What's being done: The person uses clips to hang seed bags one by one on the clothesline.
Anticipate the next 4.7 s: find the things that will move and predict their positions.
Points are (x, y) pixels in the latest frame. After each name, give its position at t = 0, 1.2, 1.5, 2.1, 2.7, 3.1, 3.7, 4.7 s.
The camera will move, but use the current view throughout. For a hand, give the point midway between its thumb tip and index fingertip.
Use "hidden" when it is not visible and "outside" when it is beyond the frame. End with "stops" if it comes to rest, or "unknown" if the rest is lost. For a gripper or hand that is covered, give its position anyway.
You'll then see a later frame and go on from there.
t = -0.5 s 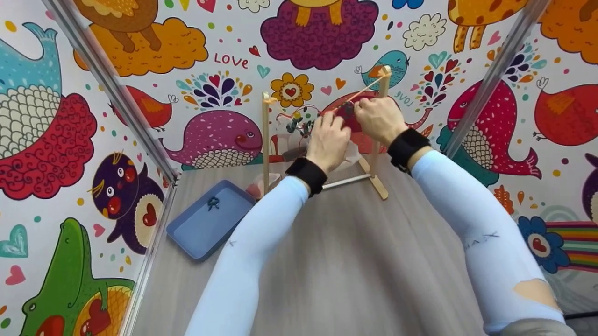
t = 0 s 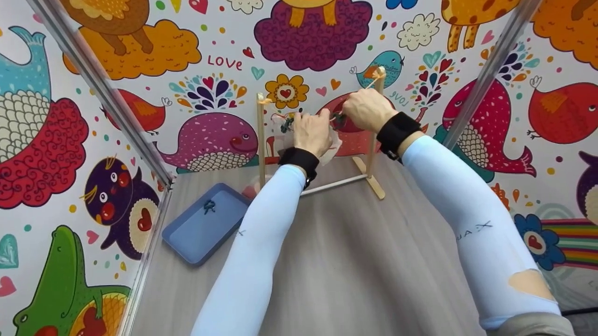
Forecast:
dark green clip: (208, 206) (208, 206) (208, 206) (208, 206) (211, 203) (214, 209) (220, 221) (305, 198)
left hand: (325, 128) (277, 191) (241, 199) (225, 217) (225, 215) (219, 225) (217, 223) (301, 200)
right hand: (354, 119) (342, 178) (344, 186) (346, 216) (347, 221) (348, 220) (347, 222) (311, 205)

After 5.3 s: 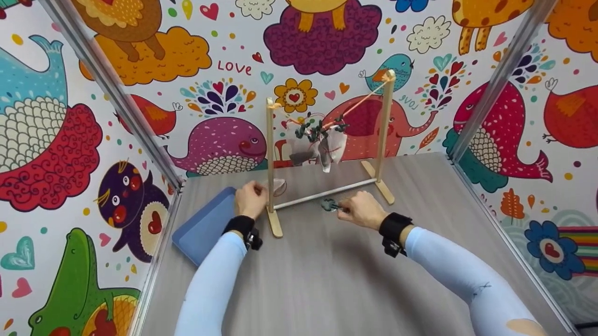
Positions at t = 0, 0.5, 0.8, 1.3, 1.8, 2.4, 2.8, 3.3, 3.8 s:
dark green clip: (330, 205) (345, 208) (355, 213) (361, 214) (352, 216) (361, 203) (365, 185) (374, 134) (363, 111)
pink mesh seed bag: (277, 188) (277, 188) (277, 188) (269, 188) (257, 193) (258, 201) (302, 191) (356, 159) (350, 152)
left hand: (264, 194) (270, 211) (270, 214) (271, 212) (252, 192) (250, 202) (293, 201) (354, 175) (348, 167)
right hand: (342, 216) (358, 217) (365, 221) (373, 223) (364, 224) (371, 212) (373, 196) (381, 147) (380, 114)

